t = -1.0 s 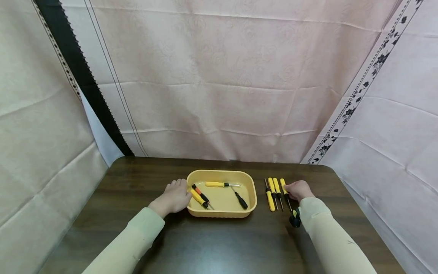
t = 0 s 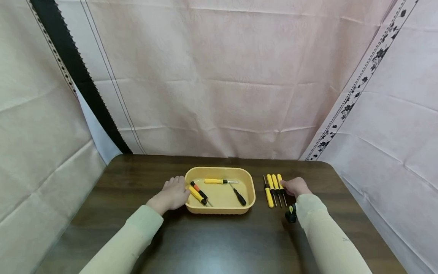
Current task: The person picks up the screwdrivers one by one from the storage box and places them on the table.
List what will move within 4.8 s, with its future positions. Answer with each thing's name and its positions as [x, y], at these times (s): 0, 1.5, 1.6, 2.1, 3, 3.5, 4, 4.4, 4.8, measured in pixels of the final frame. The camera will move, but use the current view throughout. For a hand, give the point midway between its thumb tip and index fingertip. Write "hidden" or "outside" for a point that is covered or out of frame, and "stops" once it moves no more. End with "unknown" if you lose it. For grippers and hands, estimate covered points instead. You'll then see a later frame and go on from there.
right hand: [282, 186] [283, 174] [280, 167] [261, 152] [235, 164] [222, 172] [218, 177] [216, 179] [216, 183]

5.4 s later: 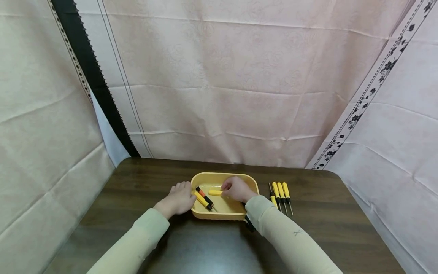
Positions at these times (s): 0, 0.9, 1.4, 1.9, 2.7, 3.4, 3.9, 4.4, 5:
yellow-handled screwdriver: [222, 193] [225, 187] [235, 177] [252, 173] [276, 178] [291, 188] [297, 198] [298, 201] [292, 197]
right hand: [221, 193] [222, 190] [232, 178] [248, 172] [273, 177] [287, 183] [294, 197] [296, 200] [291, 195]

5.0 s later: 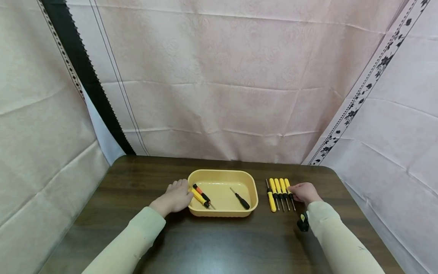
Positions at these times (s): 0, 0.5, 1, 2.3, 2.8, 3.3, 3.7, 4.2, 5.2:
right hand: [288, 191] [288, 190] [288, 190] [288, 191] [289, 190] [281, 174] [256, 170] [236, 179] [229, 197]

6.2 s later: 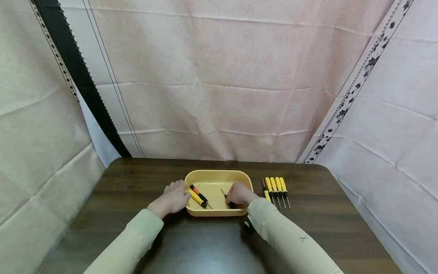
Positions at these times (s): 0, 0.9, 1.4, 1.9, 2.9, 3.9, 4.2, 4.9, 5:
black-handled screwdriver: [228, 200] [262, 178] [290, 187] [292, 194] stops
right hand: [227, 202] [259, 176] [287, 185] [289, 193] [288, 193] [288, 193] [288, 192] [288, 185] [287, 180]

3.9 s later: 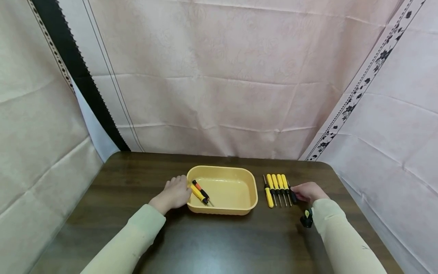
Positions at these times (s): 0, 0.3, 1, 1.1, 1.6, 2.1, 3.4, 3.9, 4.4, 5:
right hand: [290, 191] [290, 189] [290, 183] [289, 178] [258, 164] [231, 170] [206, 193] stops

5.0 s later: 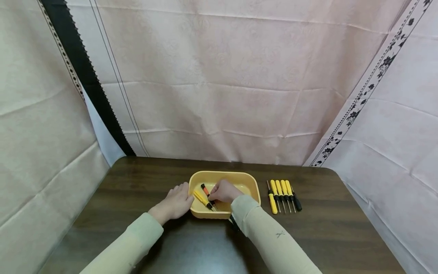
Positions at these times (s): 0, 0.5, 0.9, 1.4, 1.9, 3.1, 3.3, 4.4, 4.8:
orange and black screwdriver: [209, 196] [209, 196] [210, 196] [211, 194] [229, 184] [270, 175] [279, 176] [301, 196] [300, 197]
right hand: [208, 199] [208, 199] [209, 198] [209, 197] [226, 182] [269, 174] [278, 175] [299, 195] [298, 195]

